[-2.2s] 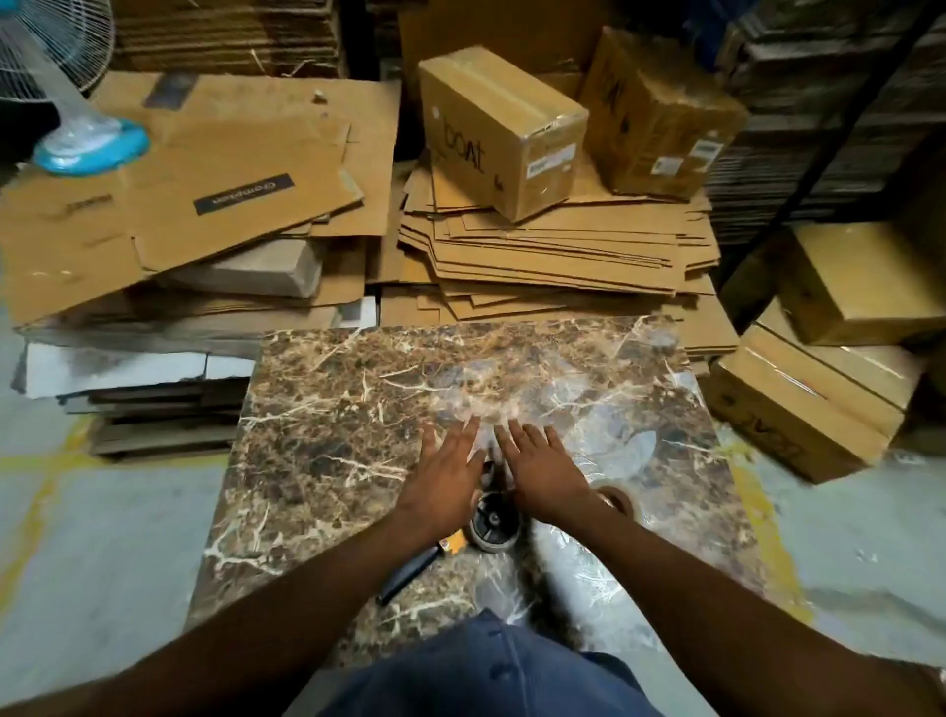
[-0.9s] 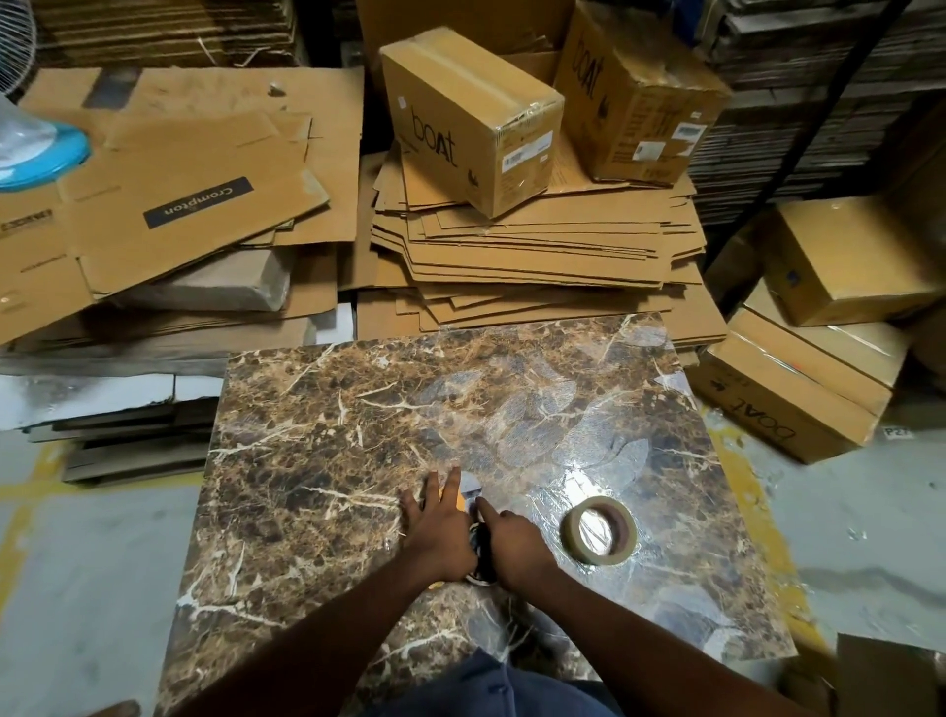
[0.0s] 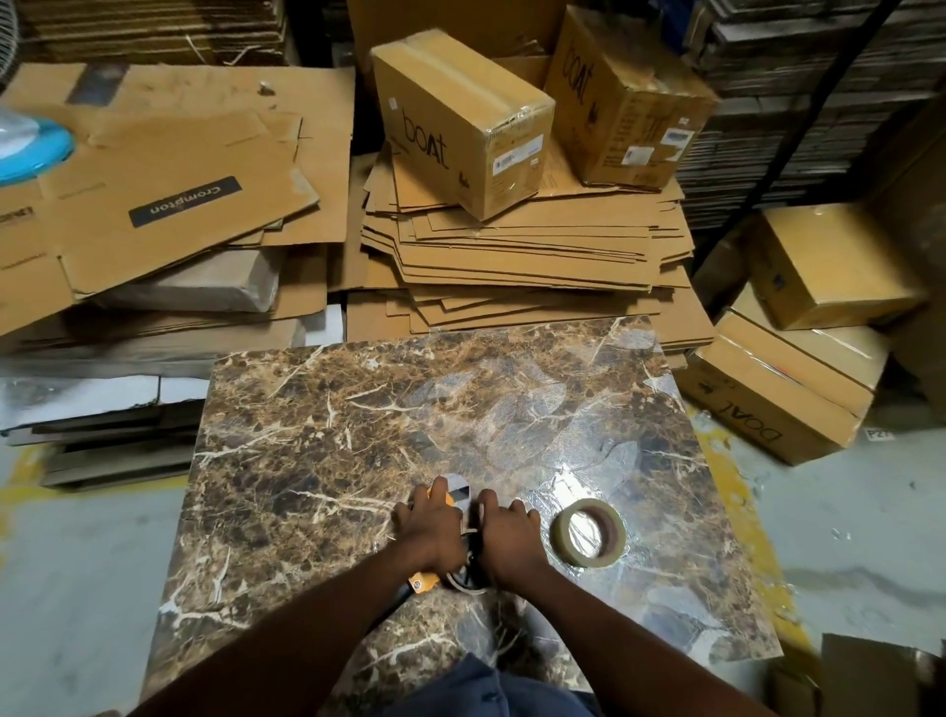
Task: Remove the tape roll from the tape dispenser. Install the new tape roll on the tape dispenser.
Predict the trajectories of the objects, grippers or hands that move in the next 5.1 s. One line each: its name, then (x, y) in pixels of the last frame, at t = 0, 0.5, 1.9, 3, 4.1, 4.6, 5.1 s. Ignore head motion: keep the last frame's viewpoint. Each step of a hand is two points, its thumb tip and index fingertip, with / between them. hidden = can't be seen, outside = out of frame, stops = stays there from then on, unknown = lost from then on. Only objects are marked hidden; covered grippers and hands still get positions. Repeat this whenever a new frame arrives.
nearly empty brown tape roll: (471, 565) (472, 564) (483, 572) (478, 550) (548, 469) stops
left hand: (466, 547)/(456, 521) (461, 547)/(441, 535) (467, 558)/(471, 490) (462, 532)/(453, 516) (546, 446)/(527, 449) (510, 462)/(505, 468) (588, 523)/(553, 529)
right hand: (476, 536)/(483, 504) (482, 542)/(500, 530) (481, 550)/(487, 476) (480, 535)/(501, 503) (559, 456)/(574, 452) (561, 474)/(581, 473) (614, 520)/(617, 517)

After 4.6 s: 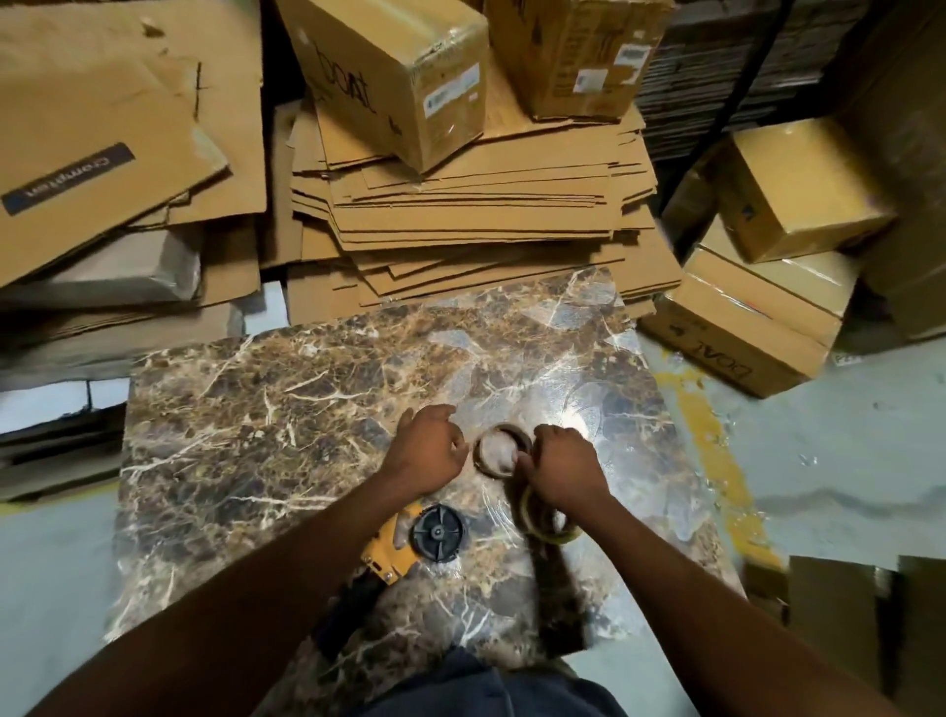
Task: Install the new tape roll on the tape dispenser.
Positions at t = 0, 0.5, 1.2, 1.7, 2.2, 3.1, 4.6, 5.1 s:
orange and black tape dispenser: (395, 547) (395, 547) (395, 547) (405, 545) (405, 547) (401, 546) (409, 545) (405, 531)
full clear tape roll: (548, 513) (552, 510) (487, 524) (441, 538) stops
left hand: (464, 445)/(460, 452) (548, 503)/(513, 510) (472, 506)/(441, 519) (420, 533)/(400, 505) (419, 548)/(430, 491) (404, 550)/(427, 496) (404, 549)/(425, 496) (405, 565)/(388, 540)
right hand: (518, 453)/(540, 449) (575, 494)/(579, 490) (496, 500)/(522, 505) (458, 505)/(470, 501) (454, 523)/(439, 470) (459, 556)/(431, 483) (459, 557)/(433, 487) (444, 558)/(455, 487)

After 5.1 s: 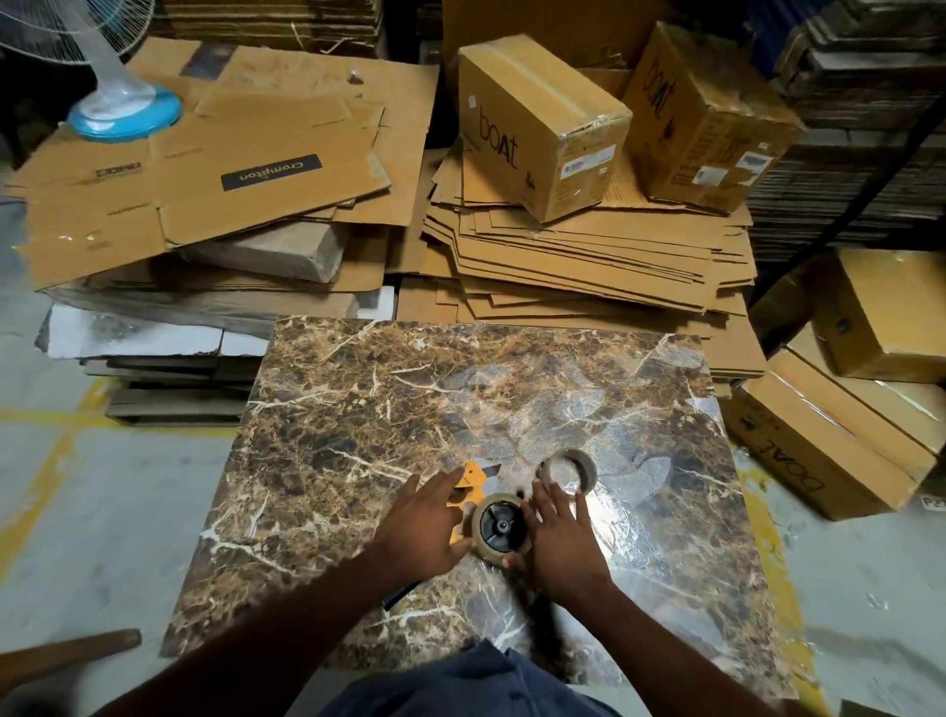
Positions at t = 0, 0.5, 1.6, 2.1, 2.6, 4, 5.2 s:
full clear tape roll: (501, 528) (496, 528) (493, 532) (491, 530) (493, 526) (499, 525) (494, 556)
left hand: (471, 542)/(456, 519) (467, 532)/(473, 505) (454, 503)/(455, 505) (416, 496)/(416, 494) (404, 434)/(407, 434) (450, 481)/(412, 499) (453, 493)/(446, 498)
right hand: (505, 548)/(526, 489) (510, 527)/(503, 473) (496, 514)/(474, 467) (495, 509)/(472, 465) (496, 509)/(471, 466) (481, 439)/(495, 443) (518, 478)/(518, 482)

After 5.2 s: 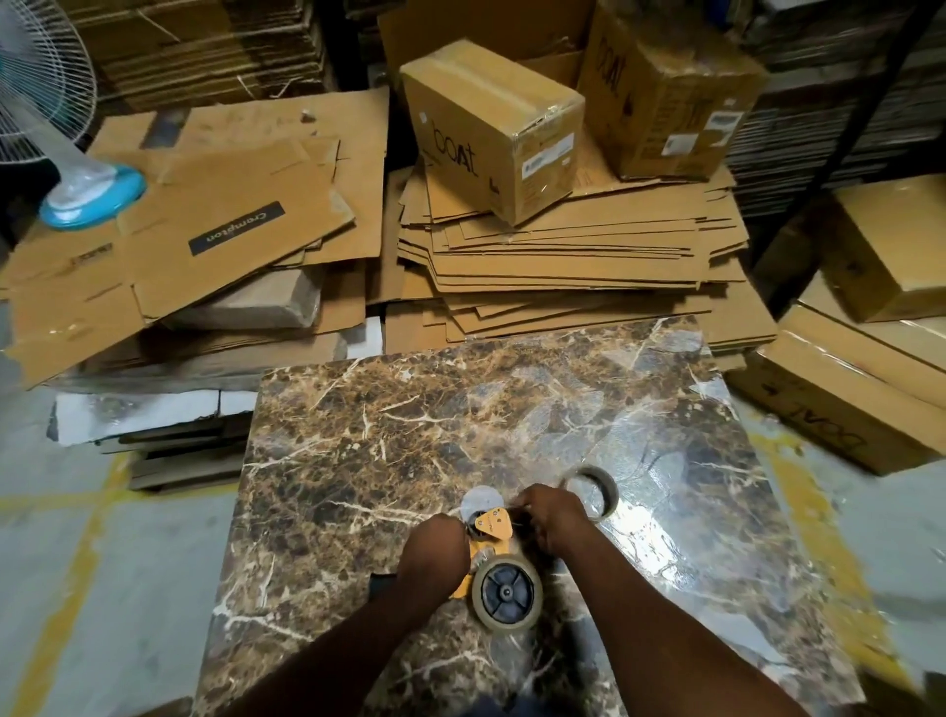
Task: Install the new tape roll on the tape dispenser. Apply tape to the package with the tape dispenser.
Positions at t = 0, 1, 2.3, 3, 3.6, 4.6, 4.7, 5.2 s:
orange and black tape dispenser: (476, 560) (451, 462) (423, 483) (432, 489) (442, 500) (527, 593) stops
full clear tape roll: (507, 593) (472, 412) (403, 453) (412, 458) (422, 467) (509, 561) (506, 561) (497, 558)
left hand: (456, 530)/(452, 535) (412, 448)/(429, 466) (375, 428)/(373, 419) (373, 459)/(381, 419) (382, 455)/(383, 420) (455, 516)/(440, 469) (464, 535)/(442, 475) (464, 534)/(443, 472)
right hand: (519, 505)/(520, 510) (442, 522)/(447, 526) (422, 507)/(443, 509) (447, 510)/(468, 498) (463, 523)/(479, 511) (562, 632)/(571, 623) (562, 629)/(570, 616) (545, 627)/(563, 617)

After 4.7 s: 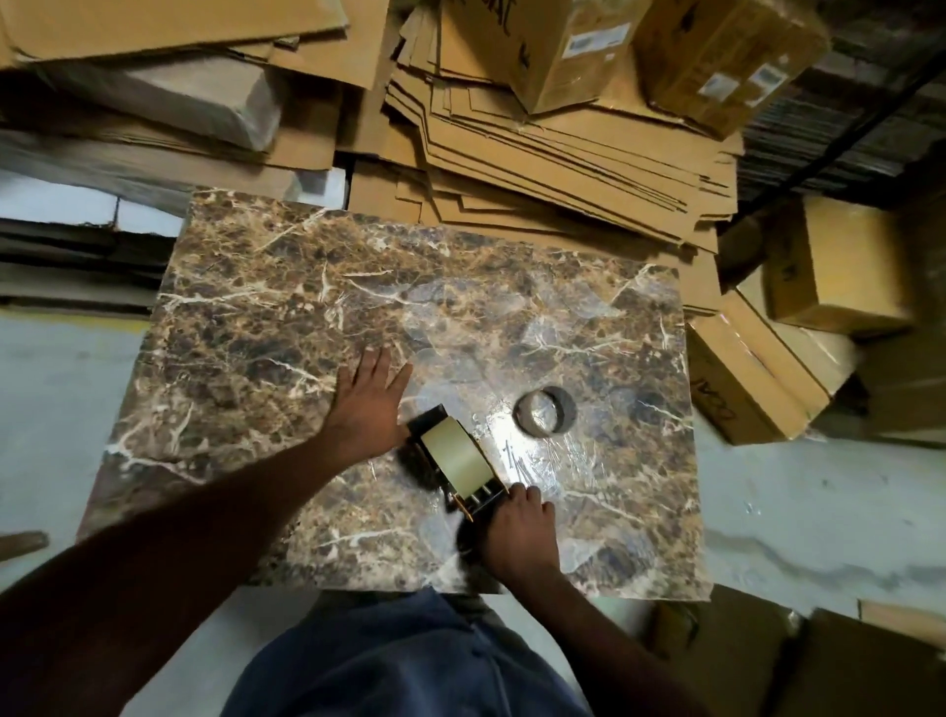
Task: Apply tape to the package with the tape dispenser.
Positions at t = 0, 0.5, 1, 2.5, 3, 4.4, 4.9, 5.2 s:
orange and black tape dispenser: (471, 488) (471, 485) (459, 471) (471, 492) (494, 505) (577, 556) (488, 449) (450, 413)
full clear tape roll: (455, 455) (450, 451) (436, 432) (451, 463) (467, 472) (558, 524) (471, 400) (440, 356)
left hand: (418, 423)/(406, 361) (418, 423)/(409, 358) (407, 399)/(411, 363) (413, 399)/(409, 359) (455, 483)/(450, 398) (455, 445)/(457, 406) (453, 365)/(468, 362) (436, 328)/(430, 324)
right hand: (499, 522)/(505, 512) (485, 518)/(501, 512) (486, 504)/(487, 505) (507, 529)/(515, 513) (529, 537)/(526, 535) (620, 568)/(629, 557) (522, 475)/(540, 471) (485, 432)/(506, 431)

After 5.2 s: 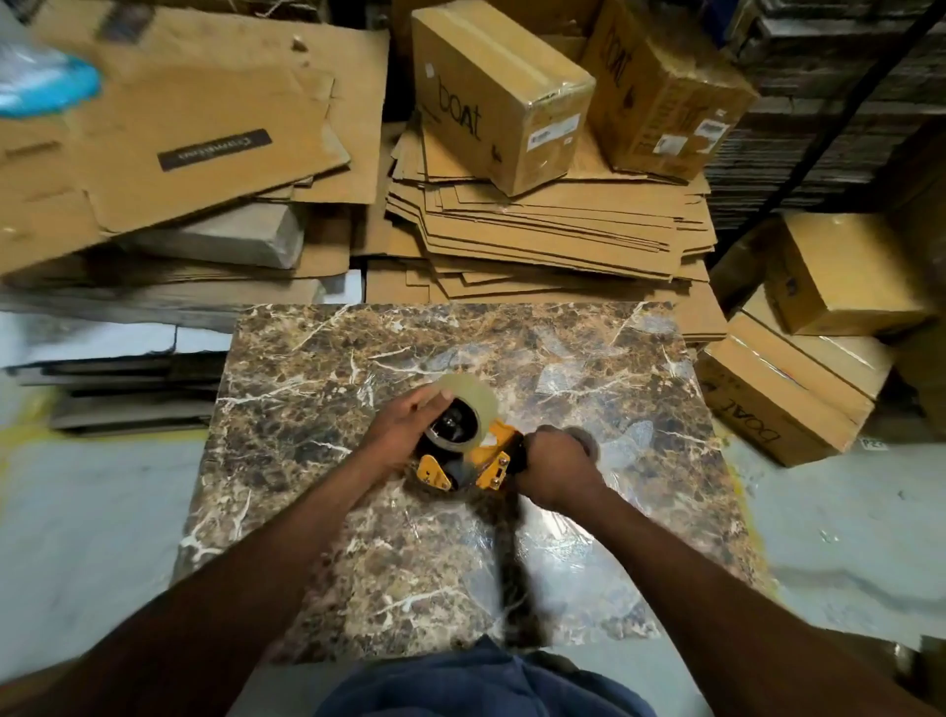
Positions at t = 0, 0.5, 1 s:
orange and black tape dispenser: (476, 463) (442, 473) (445, 476)
full clear tape roll: (460, 412) (434, 428) (438, 436)
left hand: (451, 387)/(447, 386) (436, 403)/(405, 446) (434, 417)/(414, 429)
right hand: (511, 476)/(531, 472) (466, 482)/(483, 458) (467, 495)/(484, 436)

